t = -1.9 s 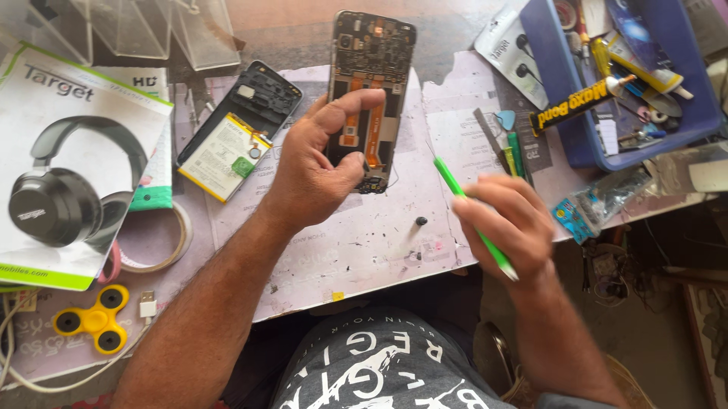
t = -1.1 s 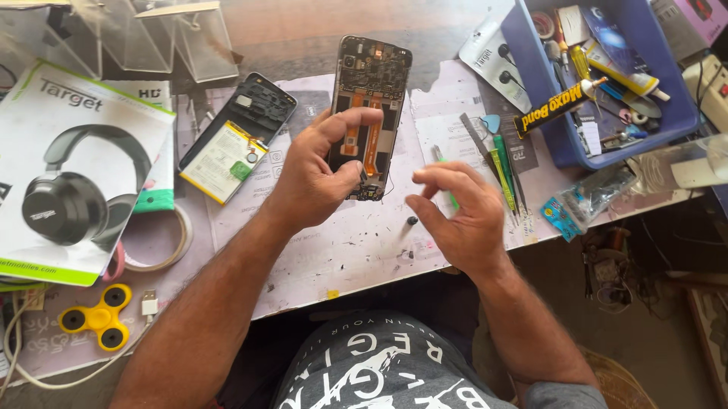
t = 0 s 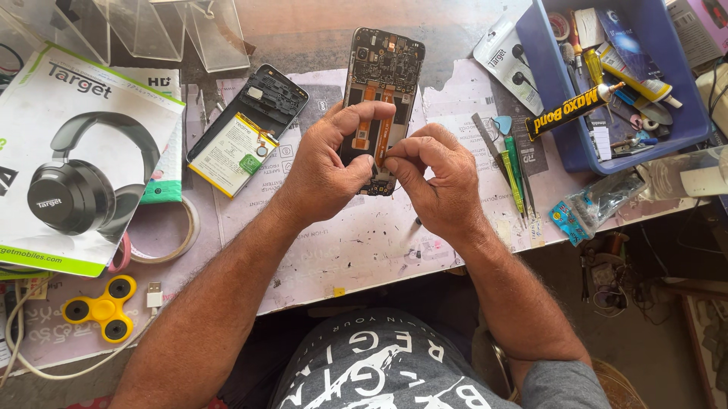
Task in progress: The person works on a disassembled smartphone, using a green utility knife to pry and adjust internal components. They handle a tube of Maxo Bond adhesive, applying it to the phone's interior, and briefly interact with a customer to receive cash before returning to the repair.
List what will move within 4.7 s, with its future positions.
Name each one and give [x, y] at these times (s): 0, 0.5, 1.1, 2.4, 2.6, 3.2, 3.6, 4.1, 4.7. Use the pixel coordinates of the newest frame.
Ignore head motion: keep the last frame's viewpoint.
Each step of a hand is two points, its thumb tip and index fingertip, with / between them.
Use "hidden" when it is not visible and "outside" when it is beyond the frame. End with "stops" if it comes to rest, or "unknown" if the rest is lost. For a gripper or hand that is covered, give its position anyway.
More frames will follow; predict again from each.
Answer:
disassembled smartphone with orange flex cables: [379, 111] [382, 113] [424, 116] [381, 102] [385, 100] [385, 102] [383, 100] [385, 103] [390, 102]
yellow and black Maxo Bond tube: [570, 109] [570, 109] [585, 124] [433, 208] [427, 200] [423, 194] stops
right hand: [385, 163]/[393, 157] [386, 158]/[402, 148] [585, 120]/[635, 115] [424, 222]/[438, 192] [422, 215]/[434, 189] [416, 207]/[427, 183] [418, 210]/[427, 185] [415, 205]/[426, 182] [416, 204]/[424, 181]

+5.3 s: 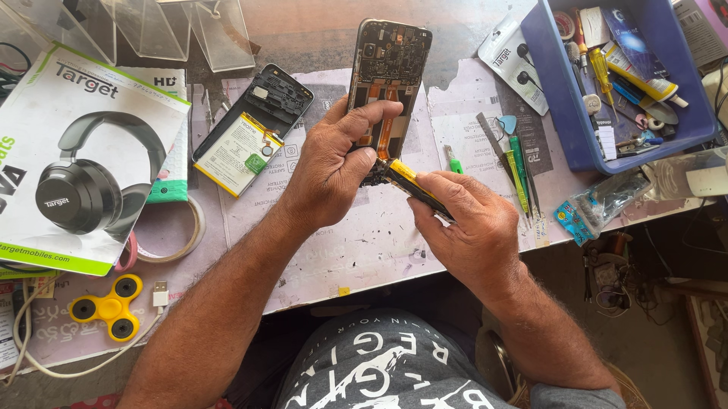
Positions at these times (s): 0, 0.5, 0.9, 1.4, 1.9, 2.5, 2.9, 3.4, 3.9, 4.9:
disassembled smartphone with orange flex cables: [384, 103] [380, 105] [377, 102] [379, 101] [375, 130] [421, 162] stops
yellow and black Maxo Bond tube: [417, 189] [432, 189] [558, 203] [533, 185] [513, 163] [492, 183] [491, 201] [483, 218] [476, 215] [489, 182]
small black glue cap: hidden [426, 220] [426, 220] [426, 220] [426, 220] [426, 220] [450, 214] [495, 202] hidden hidden
left hand: [363, 159]/[395, 109] [360, 157]/[393, 107] [351, 151]/[384, 104] [352, 151]/[383, 101] [364, 133]/[374, 117] [393, 179]/[400, 156] [430, 219]/[427, 225] [508, 176]/[475, 200] [467, 189]/[430, 201] [449, 223]/[454, 166]
right hand: [413, 200]/[421, 177] [425, 198]/[443, 176] [586, 227]/[565, 193] [561, 202]/[528, 162] [509, 183]/[512, 148] [489, 211]/[503, 168] [495, 231]/[509, 193] [485, 243]/[521, 208] [486, 239]/[525, 212] [519, 203]/[530, 174]

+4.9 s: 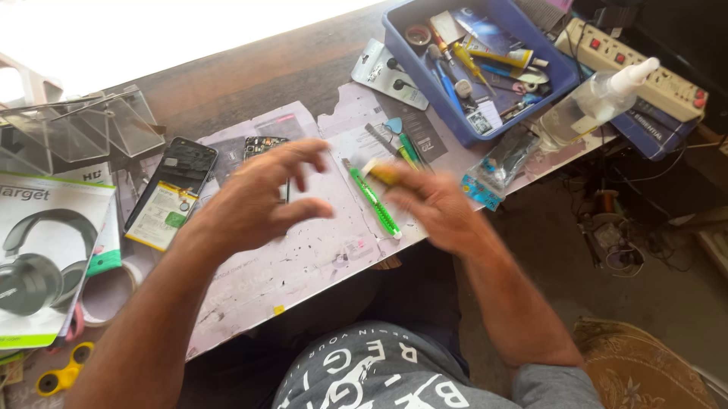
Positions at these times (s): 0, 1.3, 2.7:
disassembled smartphone with orange flex cables: [265, 165] [258, 177] [179, 151]
yellow and black Maxo Bond tube: [387, 174] [473, 112] [473, 112]
left hand: [325, 211]/[322, 166] [260, 231]/[228, 175] [241, 169]/[259, 151]
right hand: [402, 181]/[403, 156] [285, 123]/[289, 121] [378, 188]/[359, 183]

